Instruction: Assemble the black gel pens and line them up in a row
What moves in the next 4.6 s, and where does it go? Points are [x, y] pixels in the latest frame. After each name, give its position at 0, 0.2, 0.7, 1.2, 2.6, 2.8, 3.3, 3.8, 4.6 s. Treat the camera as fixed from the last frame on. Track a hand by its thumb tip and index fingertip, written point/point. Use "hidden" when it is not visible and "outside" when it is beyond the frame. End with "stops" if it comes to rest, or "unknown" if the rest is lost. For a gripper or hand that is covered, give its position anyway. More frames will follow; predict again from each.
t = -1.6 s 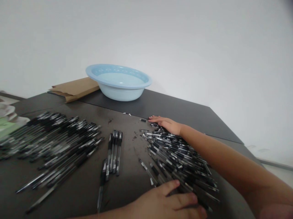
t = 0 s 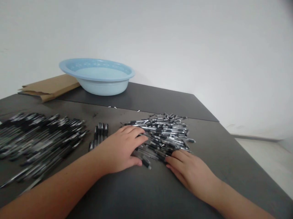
clear gel pen barrel with black grip: hidden hidden hidden hidden [151, 156] [158, 160] [158, 156] [164, 156] [165, 156]
thin black ink refill: hidden hidden hidden hidden [175, 156] [169, 158] [194, 151] [216, 161] [220, 163]
left hand: [142, 161]/[149, 141] [140, 156]/[143, 146] [140, 148]/[142, 149] [145, 151]/[145, 151] [149, 161]/[146, 156] [156, 158]/[157, 148] [151, 155]/[150, 159] [151, 151]/[147, 159] [152, 151]/[147, 160]
right hand: [170, 167]/[165, 164] [173, 166]/[168, 163] [182, 163]/[178, 165] [186, 165]/[178, 164] [173, 164]/[173, 167] [171, 170]/[171, 172] [189, 151]/[179, 154] [197, 161]/[195, 160] [198, 163]/[195, 161]

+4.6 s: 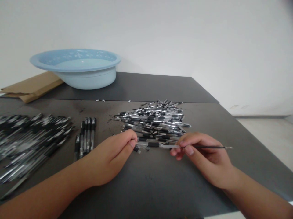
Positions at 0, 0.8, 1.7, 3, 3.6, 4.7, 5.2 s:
clear gel pen barrel with black grip: [152, 145] [153, 146] [154, 148] [135, 132] [136, 132] [148, 140] [149, 140]
left hand: [137, 141]/[133, 151] [137, 142]/[133, 152] [138, 143]/[134, 153] [129, 127]/[129, 140] [130, 128]/[130, 142] [138, 136]/[133, 145] [139, 137]/[133, 146]
right hand: [185, 149]/[181, 148] [188, 149]/[184, 148] [185, 153]/[180, 153] [155, 133]/[154, 134] [155, 137]/[152, 138] [168, 146]/[168, 141] [169, 145]/[169, 140]

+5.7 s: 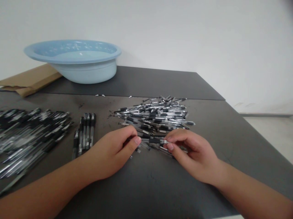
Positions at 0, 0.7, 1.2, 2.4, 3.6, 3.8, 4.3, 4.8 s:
clear gel pen barrel with black grip: [152, 141] [154, 143] [153, 144] [139, 146] stops
left hand: [140, 138]/[135, 145] [140, 142]/[136, 147] [142, 146]/[139, 151] [138, 143]/[128, 151] [139, 144]/[130, 150] [139, 144]/[130, 150] stops
right hand: [170, 148]/[168, 143] [167, 148]/[164, 146] [168, 151]/[163, 150] [144, 112]/[141, 113] [150, 121]/[146, 122] [151, 119]/[145, 118] [150, 99]/[146, 96] [145, 101]/[140, 102]

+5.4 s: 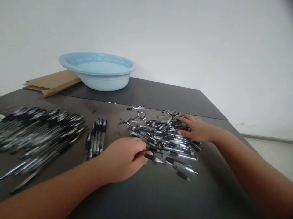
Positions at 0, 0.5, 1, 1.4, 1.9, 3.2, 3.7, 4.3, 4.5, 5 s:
clear gel pen barrel with black grip: [150, 157] [146, 155] [146, 154] [146, 154] [146, 155] [152, 140] [152, 140] [153, 145] [153, 145] [152, 140]
black and clear pen cap: hidden hidden hidden hidden [176, 119] [167, 138] [166, 139] [162, 144] [162, 144] [161, 140]
left hand: [148, 155]/[137, 160] [147, 152]/[136, 159] [147, 151]/[136, 158] [147, 151]/[136, 159] [148, 152]/[136, 159] [145, 140]/[135, 151] [145, 142]/[136, 151] [145, 148]/[144, 154] [146, 147]/[146, 151] [146, 143]/[145, 147]
right hand: [177, 132]/[175, 118] [168, 126]/[162, 120] [177, 123]/[170, 119] [180, 123]/[172, 117] [179, 121]/[175, 119] [168, 140]/[166, 136] [167, 143]/[165, 138] [165, 146]/[163, 144] [165, 145]/[163, 144] [166, 149]/[161, 135]

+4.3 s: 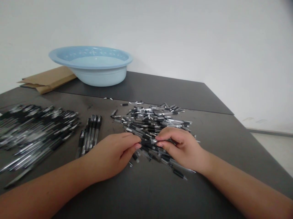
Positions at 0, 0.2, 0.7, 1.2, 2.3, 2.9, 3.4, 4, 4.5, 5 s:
clear gel pen barrel with black grip: [146, 143] [147, 143] [145, 137] [144, 149] [101, 135] [98, 134] [95, 133] stops
black and clear pen cap: [155, 142] [156, 142] [156, 137] [154, 149] hidden hidden hidden hidden hidden hidden
left hand: [138, 145]/[138, 152] [139, 145]/[140, 149] [138, 140]/[138, 145] [138, 147]/[133, 156] [100, 143]/[102, 131] [86, 144]/[92, 138] [112, 153]/[112, 156] [136, 131]/[137, 134] [138, 130]/[139, 133] [137, 133]/[142, 134]
right hand: [159, 145]/[156, 142] [158, 143]/[156, 142] [160, 148]/[154, 132] [160, 152]/[150, 146] [155, 146]/[150, 137] [150, 166]/[141, 153] [167, 173]/[168, 162] [160, 158]/[160, 156] [151, 160]/[147, 156] [155, 158]/[154, 157]

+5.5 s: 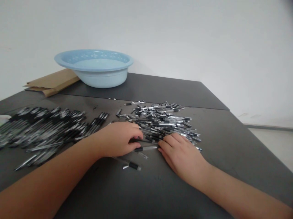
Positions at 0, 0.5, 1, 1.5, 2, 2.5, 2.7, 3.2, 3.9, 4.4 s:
black gel pen: hidden hidden hidden hidden hidden hidden hidden hidden [173, 126] [172, 120]
left hand: [139, 144]/[141, 143] [140, 138]/[140, 142] [133, 126]/[139, 126] [134, 122]/[138, 124] [134, 120]/[137, 124] [134, 121]/[137, 124] [134, 121]/[137, 124] [134, 121]/[137, 123] [134, 121]/[138, 123] [139, 133]/[138, 132]
right hand: [161, 150]/[161, 150] [161, 152]/[158, 149] [172, 141]/[165, 136] [179, 131]/[174, 127] [181, 129]/[175, 127] [180, 129]/[176, 127] [180, 129]/[176, 127] [181, 128]/[176, 127] [181, 128]/[176, 127] [178, 129]/[175, 127]

